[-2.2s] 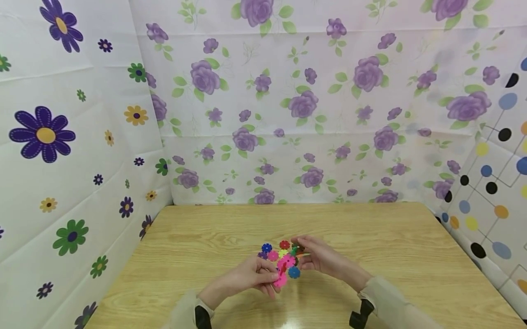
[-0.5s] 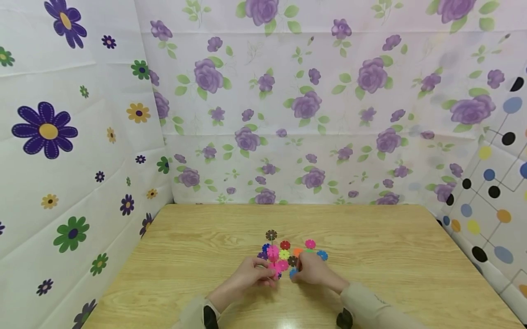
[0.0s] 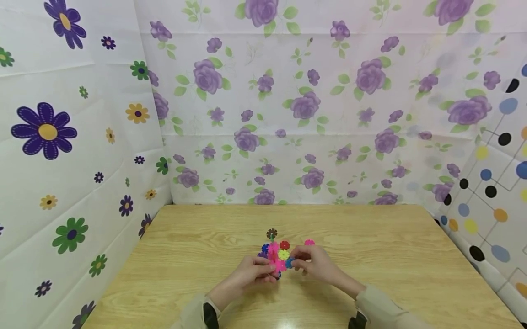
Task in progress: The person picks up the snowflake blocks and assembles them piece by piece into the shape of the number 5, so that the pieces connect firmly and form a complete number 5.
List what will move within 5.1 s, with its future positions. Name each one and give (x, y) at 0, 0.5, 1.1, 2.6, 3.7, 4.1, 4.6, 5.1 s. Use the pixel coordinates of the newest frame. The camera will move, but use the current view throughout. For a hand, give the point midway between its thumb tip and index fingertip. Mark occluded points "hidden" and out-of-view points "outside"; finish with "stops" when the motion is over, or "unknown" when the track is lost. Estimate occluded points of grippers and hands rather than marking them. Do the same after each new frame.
light blue snowflake block: (291, 262) (288, 264) (285, 266) (284, 267) (285, 274) (283, 274) (284, 274) (287, 272)
brown snowflake block: (292, 261) (292, 261) (292, 261) (292, 261) (296, 269) stops
right hand: (286, 260) (284, 260) (283, 263) (287, 259) (293, 264) stops

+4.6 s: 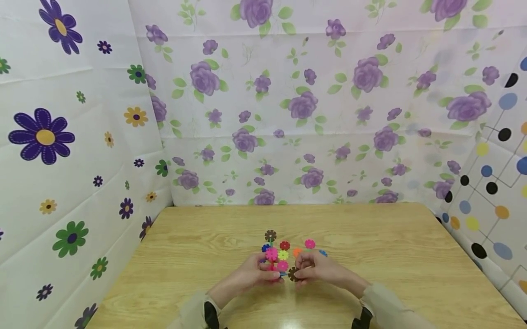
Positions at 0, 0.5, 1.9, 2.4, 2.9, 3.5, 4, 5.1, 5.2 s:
multicolored snowflake block assembly: (272, 261) (274, 261) (276, 253) (273, 253) (267, 251) stops
light blue snowflake block: (282, 274) (286, 272) (284, 264) (282, 264) (276, 263) stops
brown snowflake block: (294, 273) (294, 273) (294, 265) (294, 265) (286, 264) (283, 264) (284, 264) stops
light blue snowflake block: (322, 254) hidden hidden hidden (321, 255) (321, 255) (316, 256) (297, 262) (297, 261)
left hand: (276, 264) (279, 263) (289, 265) (288, 263) (280, 261) stops
right hand: (292, 269) (292, 268) (290, 260) (291, 255) (311, 248) (317, 253) (313, 252) (295, 258) (295, 258)

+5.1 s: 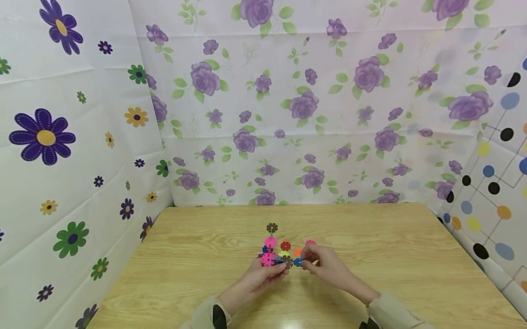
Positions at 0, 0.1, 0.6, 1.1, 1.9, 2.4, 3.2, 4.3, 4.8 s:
multicolored snowflake block assembly: (269, 251) (269, 251) (271, 250) (268, 248) (257, 246) (255, 248) (256, 247) (259, 245) (261, 246)
light blue snowflake block: (278, 260) (278, 261) (278, 258) (275, 257) (264, 255) (263, 258) (263, 255) (267, 253) (269, 255)
brown snowflake block: (287, 262) (288, 261) (287, 261) (283, 259) (273, 255) (272, 256) (272, 254) (277, 253) (278, 254)
light blue snowflake block: (298, 262) (298, 261) (295, 263) (292, 260) (282, 257) (281, 257) (282, 256) (286, 254) (288, 257)
pink snowflake block: hidden hidden hidden (284, 266) (284, 266) (284, 266) (295, 260) (297, 255) (299, 260)
left hand: (282, 260) (283, 260) (284, 260) (281, 258) (271, 254) (270, 255) (272, 253) (275, 254) (277, 255)
right hand: (296, 259) (296, 258) (294, 262) (291, 260) (286, 260) (278, 261) (288, 255) stops

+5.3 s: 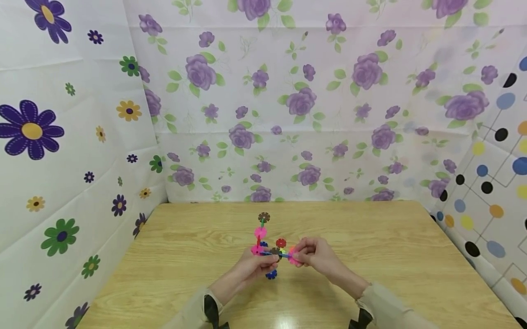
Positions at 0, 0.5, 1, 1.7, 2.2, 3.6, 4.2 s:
multicolored snowflake block assembly: (259, 243) (263, 246) (266, 239) (267, 237) (265, 236) stops
light blue snowflake block: (266, 253) (267, 258) (266, 247) (265, 243) (264, 239) stops
brown snowflake block: (276, 253) (275, 262) (272, 252) (270, 248) (267, 247) (262, 244) (263, 246)
light blue snowflake block: (285, 255) (283, 267) (278, 261) (275, 256) (271, 254) (264, 252) (265, 252)
pink snowflake block: (295, 258) (291, 274) (283, 268) (280, 263) (274, 261) (267, 258) (268, 258)
left hand: (275, 251) (272, 256) (270, 250) (279, 259) (272, 260) (264, 260) (265, 261)
right hand: (289, 252) (286, 266) (279, 262) (278, 255) (289, 251) stops

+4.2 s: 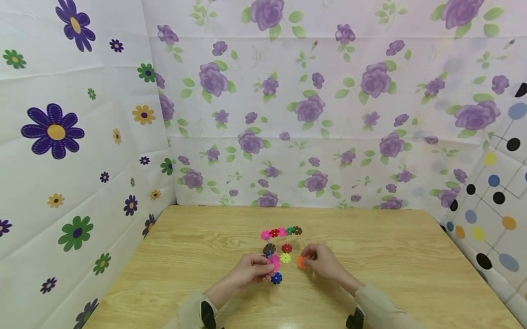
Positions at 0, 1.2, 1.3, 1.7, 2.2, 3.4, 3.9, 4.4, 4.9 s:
multicolored snowflake block assembly: (271, 238) (275, 240) (275, 240) (278, 240) (281, 241) stops
light blue snowflake block: (268, 242) (272, 243) (272, 243) (275, 243) (278, 244) stops
brown snowflake block: (269, 249) (274, 251) (273, 251) (277, 251) (278, 251) (280, 252) stops
light blue snowflake block: (272, 256) hidden hidden hidden hidden (281, 261) (282, 261) stops
pink snowflake block: (274, 262) (277, 265) (277, 265) (278, 266) (280, 268) (281, 269) (283, 270) stops
orange snowflake block: (301, 261) (301, 266) (300, 266) (297, 265) stops
left hand: (271, 265) (275, 266) (275, 266) (276, 266) (278, 267) (279, 266) (281, 267) (284, 269) (285, 269)
right hand: (297, 257) (297, 262) (296, 263) (293, 262) (289, 262) (286, 264) (290, 266) stops

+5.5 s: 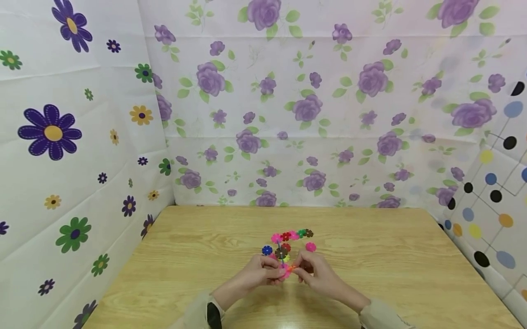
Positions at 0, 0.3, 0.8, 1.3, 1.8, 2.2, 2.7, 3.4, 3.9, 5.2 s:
multicolored snowflake block assembly: (281, 242) (280, 244) (280, 244) (279, 246) (275, 245) (274, 244) (276, 246) (277, 248) (276, 247) (271, 246)
brown snowflake block: (281, 253) (278, 255) (278, 255) (277, 257) (274, 256) stops
light blue snowflake block: (283, 262) (280, 263) (280, 263) (280, 264) (276, 264) (273, 264) (275, 267) (276, 269) (275, 268) (274, 265)
pink snowflake block: (286, 271) (283, 272) (283, 272) (282, 271) (278, 271) (276, 271) (277, 275) (277, 278) (276, 277) (276, 272)
orange snowflake block: (292, 269) (289, 270) (288, 271) (288, 270) (286, 270) (283, 271) (285, 277) (284, 280) (284, 278) (284, 271)
green snowflake block: hidden hidden hidden hidden hidden hidden (311, 256) (309, 255) (306, 254) (300, 265)
right hand: (289, 268) (287, 268) (286, 269) (285, 268) (289, 269) (300, 264) (308, 256) (304, 254) (302, 254) (296, 258)

